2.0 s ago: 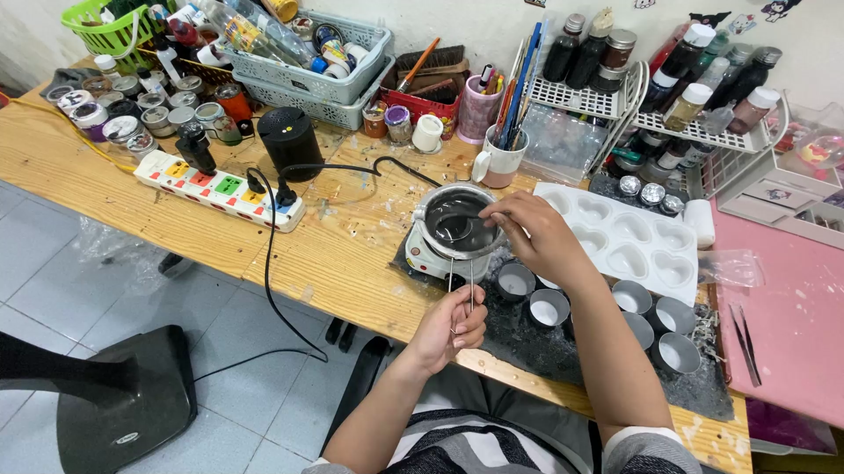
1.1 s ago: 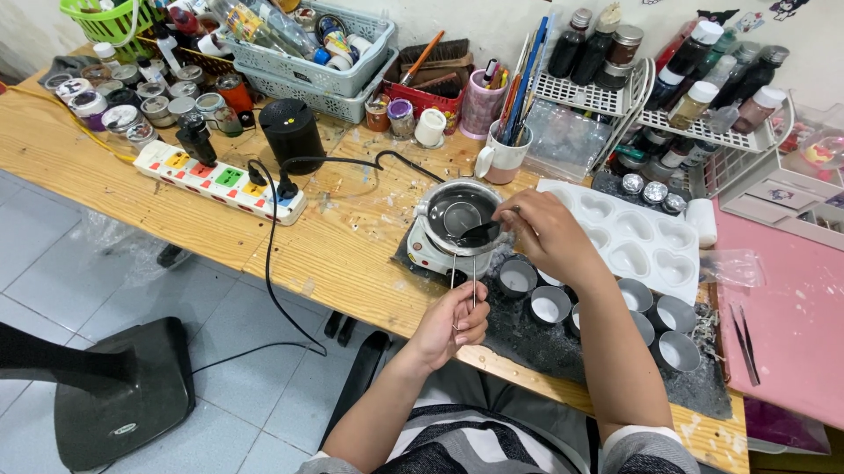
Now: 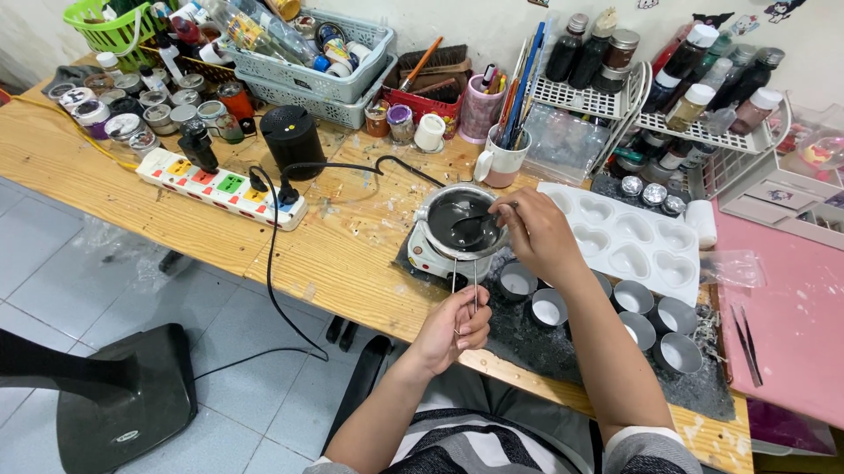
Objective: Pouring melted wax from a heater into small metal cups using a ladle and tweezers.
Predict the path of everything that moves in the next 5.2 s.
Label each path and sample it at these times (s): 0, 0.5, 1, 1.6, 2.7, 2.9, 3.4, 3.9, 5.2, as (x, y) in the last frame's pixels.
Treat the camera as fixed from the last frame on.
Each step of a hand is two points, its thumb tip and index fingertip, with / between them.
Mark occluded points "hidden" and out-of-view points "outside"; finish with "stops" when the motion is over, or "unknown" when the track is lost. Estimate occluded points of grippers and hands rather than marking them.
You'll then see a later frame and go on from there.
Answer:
metal spoon: (485, 217) (506, 208) (491, 213) (490, 217) (498, 213) (492, 212) (495, 212) (521, 187) (498, 207)
right hand: (502, 210)/(498, 210) (514, 205)/(515, 205) (498, 216)/(497, 212) (493, 218)/(494, 215) (503, 210)/(502, 208) (499, 211)/(498, 208) (539, 180)/(526, 189) (562, 173)/(548, 178) (513, 198)/(510, 200)

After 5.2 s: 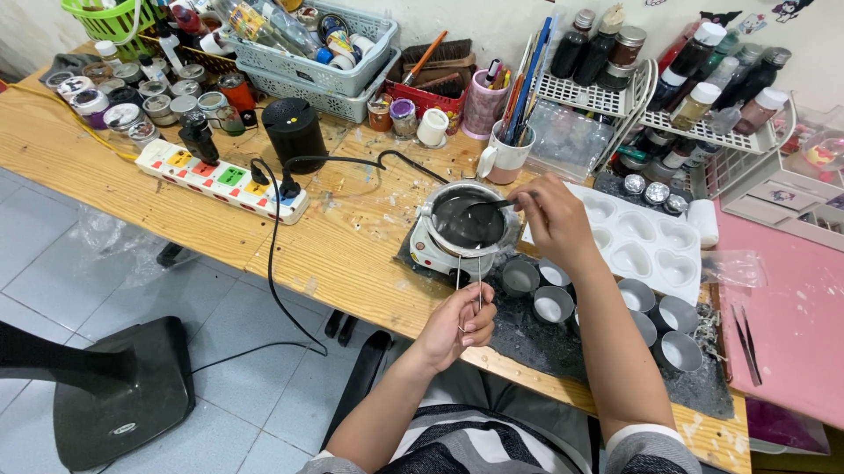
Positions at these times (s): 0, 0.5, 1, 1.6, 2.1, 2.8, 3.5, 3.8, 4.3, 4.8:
metal spoon: (504, 204) (499, 212) (498, 212) (520, 190) (501, 209) (499, 216) (494, 219) (490, 211) (500, 208) (493, 214)
right hand: (519, 195)/(516, 197) (532, 183)/(520, 193) (540, 181)/(524, 191) (562, 170)/(549, 175) (514, 202)/(509, 203) (507, 213)/(504, 212) (510, 211)/(506, 211) (500, 214)/(495, 208) (511, 207)/(507, 203) (512, 210)/(504, 208)

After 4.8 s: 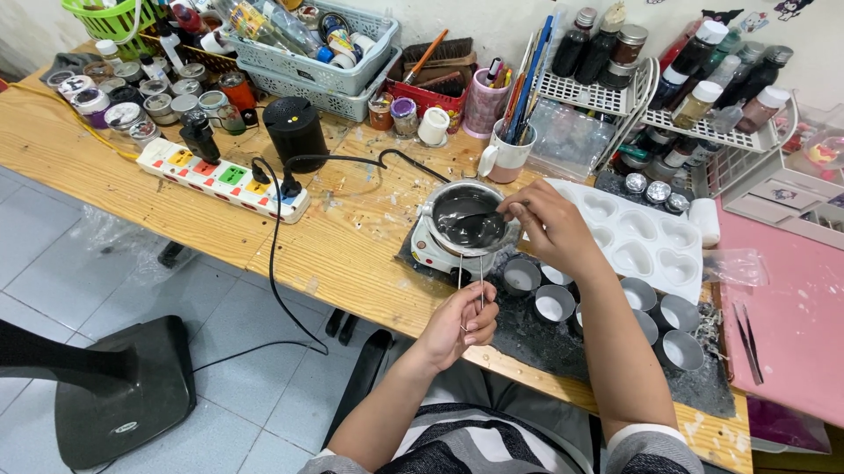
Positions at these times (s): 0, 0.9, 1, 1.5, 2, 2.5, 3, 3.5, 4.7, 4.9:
metal spoon: (493, 213) (511, 198) (506, 195) (514, 199) (511, 223) (509, 198) (513, 222) (533, 209) (559, 225) (555, 229)
left hand: (476, 285)/(488, 301) (469, 278)/(485, 295) (449, 269)/(476, 295) (434, 265)/(448, 293) (443, 269)/(461, 296) (452, 272)/(475, 299) (452, 274)/(474, 301) stops
right hand: (512, 210)/(504, 208) (527, 203)/(526, 194) (527, 203)/(521, 193) (537, 204)/(533, 198) (529, 223)/(528, 219) (527, 211)/(524, 202) (522, 223)/(527, 218) (566, 214)/(559, 210) (599, 245)/(590, 239) (597, 251)/(587, 245)

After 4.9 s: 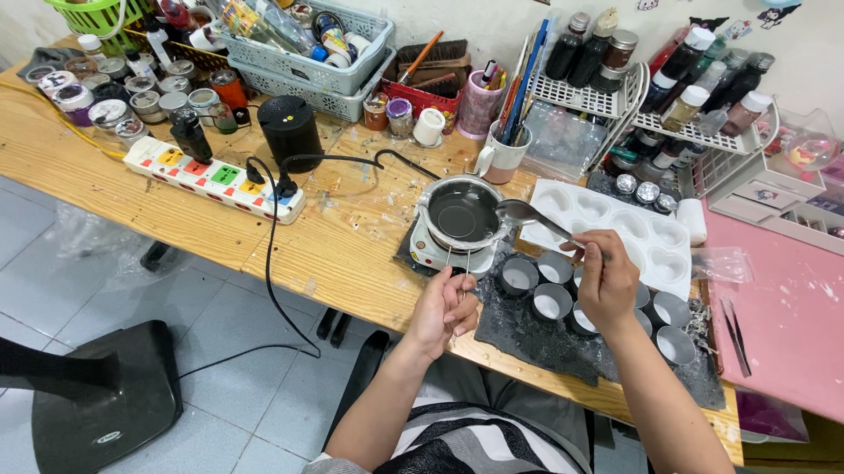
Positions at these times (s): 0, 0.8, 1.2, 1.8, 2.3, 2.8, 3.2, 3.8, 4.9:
metal spoon: (547, 222) (545, 217) (508, 235) (509, 239) (519, 232) (555, 249) (551, 244) (551, 243) (543, 225)
right hand: (588, 243)/(578, 238) (581, 232)/(572, 227) (541, 251)/(535, 244) (533, 259)/(530, 253) (546, 249)/(543, 242) (604, 221)/(592, 233) (601, 207)/(589, 221) (604, 205)/(591, 221) (602, 192)/(588, 206)

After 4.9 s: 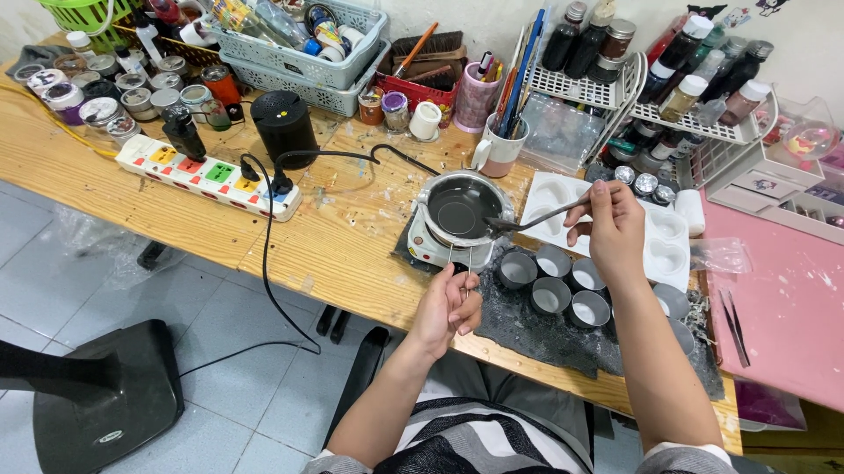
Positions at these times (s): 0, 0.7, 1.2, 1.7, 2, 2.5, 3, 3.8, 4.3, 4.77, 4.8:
metal spoon: (542, 219) (566, 173) (556, 206) (561, 211) (543, 220) (532, 217) (501, 233) (469, 167) (480, 171) (460, 181) (459, 181)
left hand: (447, 263)/(468, 289) (438, 256)/(456, 285) (432, 253)/(447, 280) (434, 255)/(450, 282) (435, 255)/(451, 282) (438, 256)/(456, 283) (442, 258)/(464, 284) (398, 245)/(411, 234) (385, 220)/(400, 213) (378, 203)/(400, 200) (377, 202)/(400, 199)
right hand: (601, 184)/(587, 198) (617, 178)/(601, 176) (606, 208)/(589, 209) (601, 223)/(591, 219) (584, 236)/(572, 232) (571, 231)/(561, 225) (516, 258)/(511, 247) (470, 153)/(476, 155) (478, 165)/(483, 163) (461, 180)/(459, 172) (460, 182)/(459, 174)

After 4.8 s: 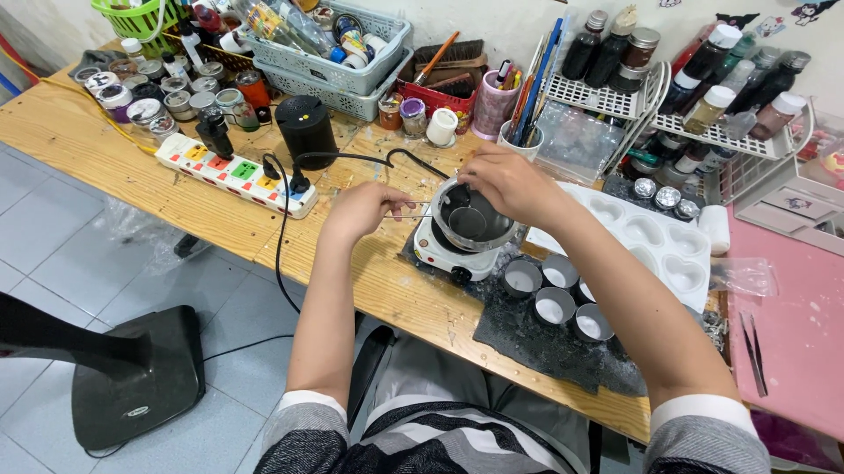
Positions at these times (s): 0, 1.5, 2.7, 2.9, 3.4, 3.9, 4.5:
metal spoon: (464, 184) (469, 181) (477, 178) (464, 185) (473, 212) (473, 175) (471, 213)
right hand: (465, 186)/(464, 178) (472, 169)/(472, 169) (476, 164)/(487, 165) (463, 175)/(466, 173) (482, 207)/(476, 203) (476, 160)/(481, 160) (485, 214)/(477, 212)

